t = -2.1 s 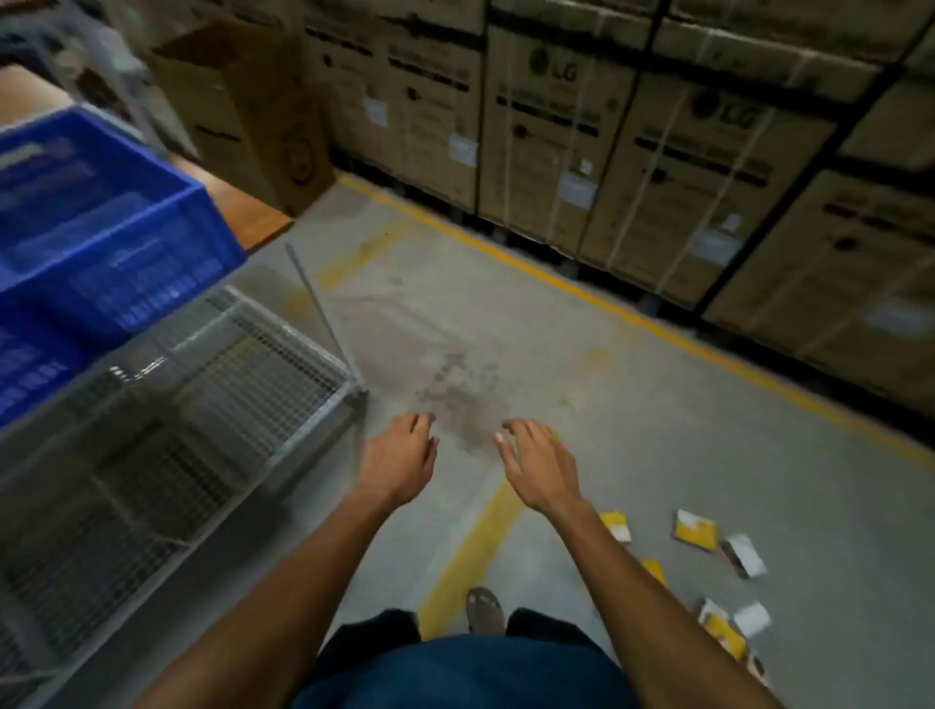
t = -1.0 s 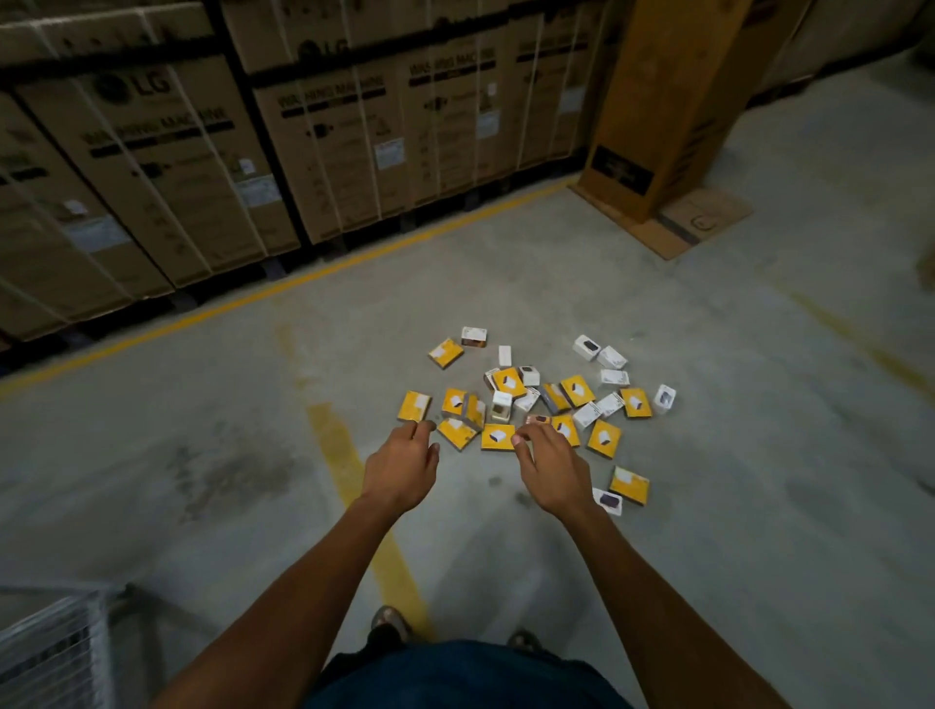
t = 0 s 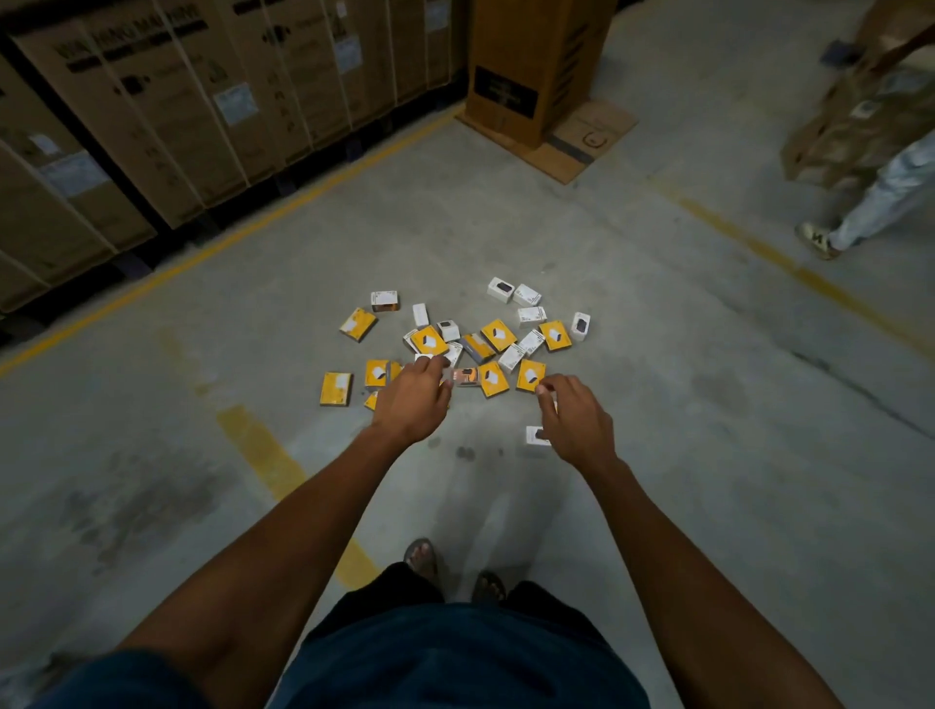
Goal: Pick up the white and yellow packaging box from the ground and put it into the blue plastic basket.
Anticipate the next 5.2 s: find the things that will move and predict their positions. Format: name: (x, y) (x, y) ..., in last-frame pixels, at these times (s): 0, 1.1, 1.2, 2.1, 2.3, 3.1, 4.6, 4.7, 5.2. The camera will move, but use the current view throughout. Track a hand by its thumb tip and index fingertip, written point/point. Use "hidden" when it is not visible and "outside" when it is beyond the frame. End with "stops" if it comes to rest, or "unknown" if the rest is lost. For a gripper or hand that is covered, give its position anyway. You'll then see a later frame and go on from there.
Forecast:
white charger box: (538, 436) (538, 436) (538, 436) (538, 436) (538, 436) (549, 436) (542, 341) (539, 337) (470, 465)
yellow charger box: (561, 414) (561, 414) (561, 414) (561, 414) (561, 414) (556, 413) (594, 298) (596, 286) (512, 350)
left hand: (448, 378)/(444, 364) (557, 342)/(549, 331) (572, 350)/(563, 339) (622, 337)/(608, 328) (618, 348)/(603, 340) (569, 439)/(553, 419) (576, 337)/(573, 325) (581, 335)/(571, 323) (579, 486)/(502, 444)
right hand: (545, 387)/(544, 388) (645, 333)/(640, 332) (657, 333)/(652, 333) (656, 317)/(651, 313) (641, 329)/(637, 326) (571, 420)/(568, 400) (649, 270)/(614, 294) (660, 255)/(622, 279) (577, 316)/(543, 343)

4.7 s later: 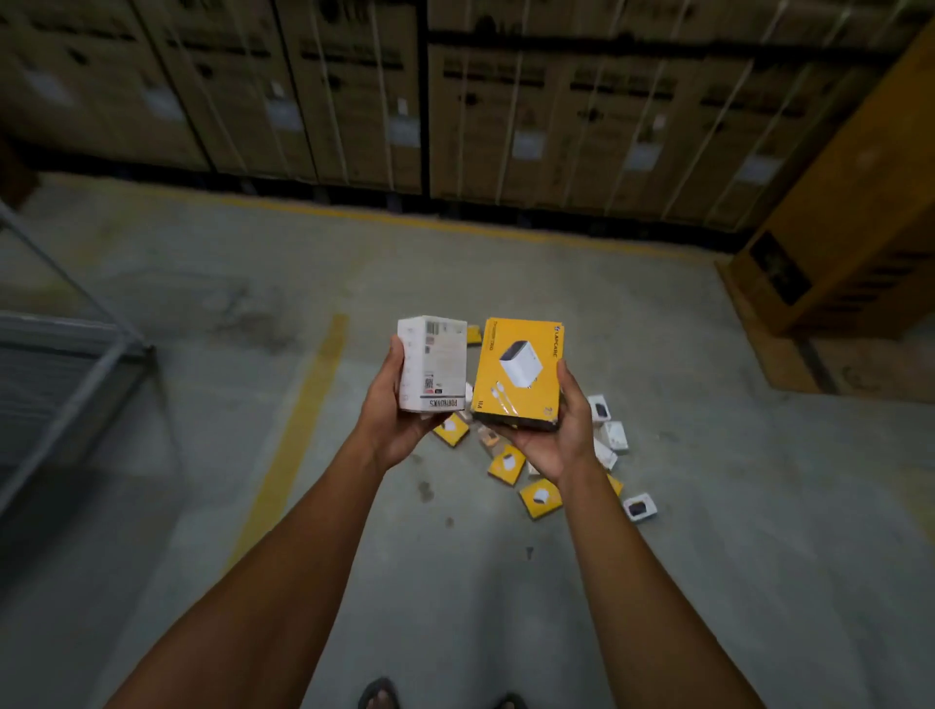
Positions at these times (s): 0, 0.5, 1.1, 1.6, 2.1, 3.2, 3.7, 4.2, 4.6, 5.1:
white charger box: (432, 364) (178, 304) outside outside outside hidden outside hidden hidden hidden
yellow charger box: (519, 371) (316, 296) outside outside outside outside outside hidden hidden hidden
left hand: (397, 343)/(433, 354) (81, 264)/(197, 296) outside outside outside outside outside (131, 196)/(144, 197) (282, 283)/(292, 283) (415, 300)/(420, 299)
right hand: (554, 366)/(516, 365) (345, 281)/(326, 293) (33, 117)/(23, 133) outside outside outside outside (183, 223)/(189, 213) (331, 335)/(341, 324) (456, 352)/(470, 337)

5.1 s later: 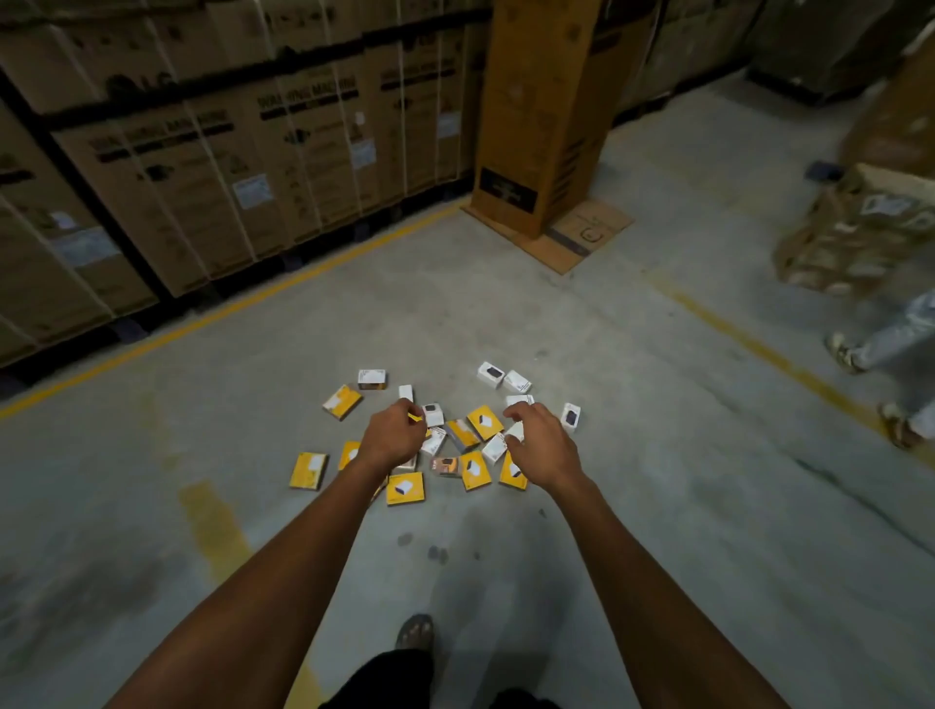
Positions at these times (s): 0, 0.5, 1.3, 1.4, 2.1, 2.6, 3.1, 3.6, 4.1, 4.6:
white charger box: (404, 451) (404, 451) (404, 451) (404, 451) (405, 449) (401, 421) (371, 369) (100, 343) hidden hidden
white charger box with brown side: (446, 466) (446, 466) (446, 466) (446, 466) (441, 470) (447, 411) (424, 340) (224, 293) outside hidden
left hand: (420, 425)/(420, 420) (447, 396)/(434, 382) (421, 456)/(408, 444) (420, 459)/(406, 448) (417, 456)/(400, 440) (398, 422)/(391, 423) (363, 359)/(371, 355) (26, 302)/(4, 332) unknown
right hand: (511, 438)/(507, 417) (500, 390)/(494, 375) (455, 455)/(456, 433) (451, 456)/(453, 433) (441, 477)/(435, 455) (451, 409)/(448, 408) (437, 335)/(429, 322) (245, 281)/(218, 261) outside unknown

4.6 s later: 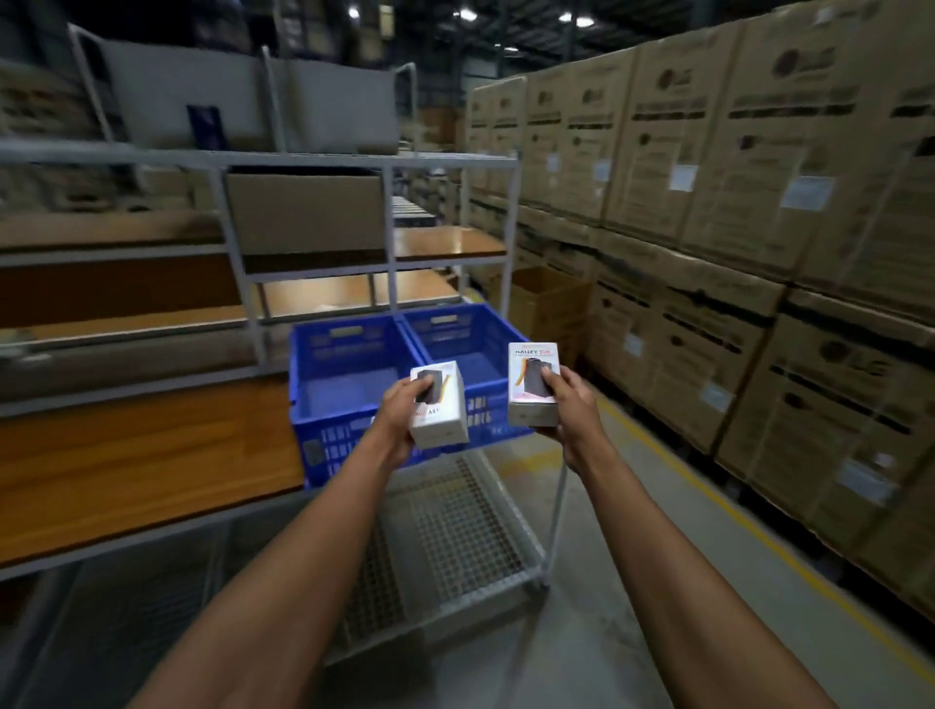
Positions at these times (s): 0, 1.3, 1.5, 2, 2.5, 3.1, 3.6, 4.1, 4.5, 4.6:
white charger box: (438, 403) (324, 409) hidden hidden hidden hidden hidden hidden hidden hidden
white charger box with brown side: (533, 384) (385, 410) (391, 408) (391, 408) hidden hidden hidden hidden hidden hidden
left hand: (431, 385)/(435, 387) (336, 355)/(333, 360) (380, 353)/(372, 355) (609, 402)/(602, 403) outside unknown
right hand: (542, 372)/(542, 370) (372, 378)/(379, 381) (401, 365)/(402, 373) (622, 431)/(625, 423) outside unknown

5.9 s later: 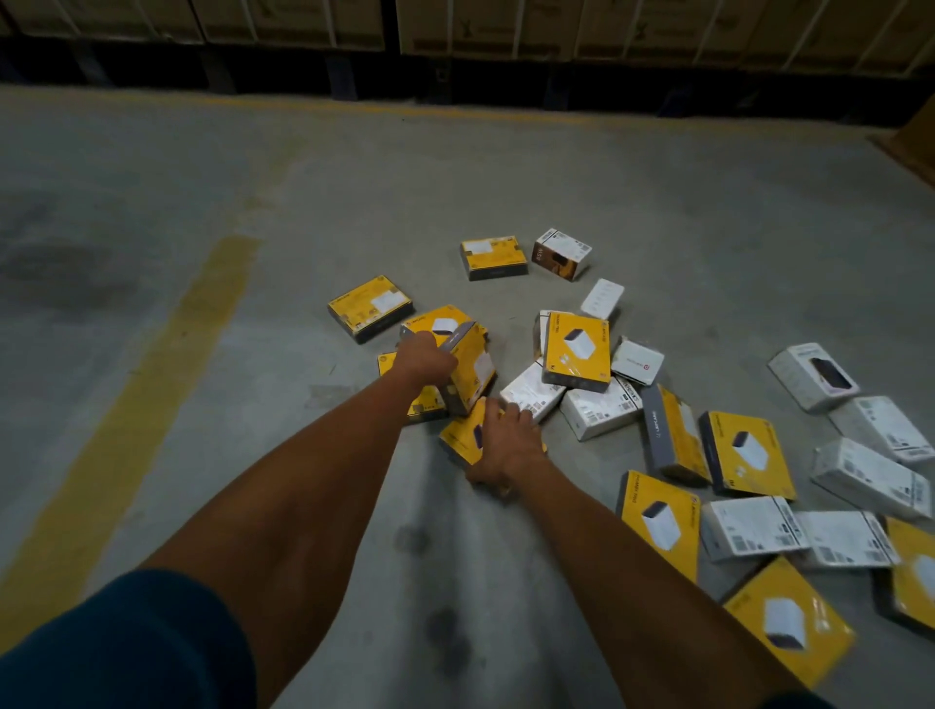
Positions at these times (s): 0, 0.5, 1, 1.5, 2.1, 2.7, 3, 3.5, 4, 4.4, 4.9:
yellow charger box: (466, 367) (460, 30) hidden hidden hidden hidden hidden hidden hidden hidden hidden
yellow charger box: (479, 437) (616, 220) hidden hidden hidden hidden hidden hidden hidden hidden hidden
left hand: (446, 364)/(434, 361) (391, 99)/(389, 95) unknown
right hand: (467, 476)/(495, 403) (622, 102)/(626, 180) unknown

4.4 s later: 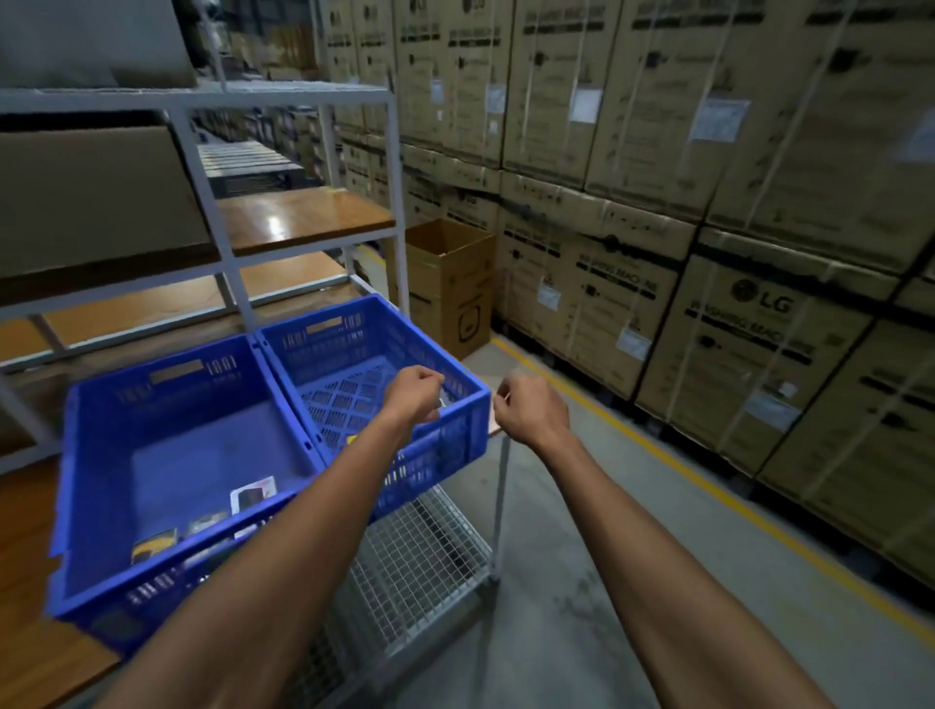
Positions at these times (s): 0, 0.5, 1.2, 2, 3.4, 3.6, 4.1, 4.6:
yellow charger box: (417, 419) (445, 474) hidden hidden hidden hidden hidden hidden
left hand: (436, 381)/(444, 386) (669, 647)/(690, 663) unknown
right hand: (502, 398)/(506, 404) (771, 707)/(762, 682) unknown

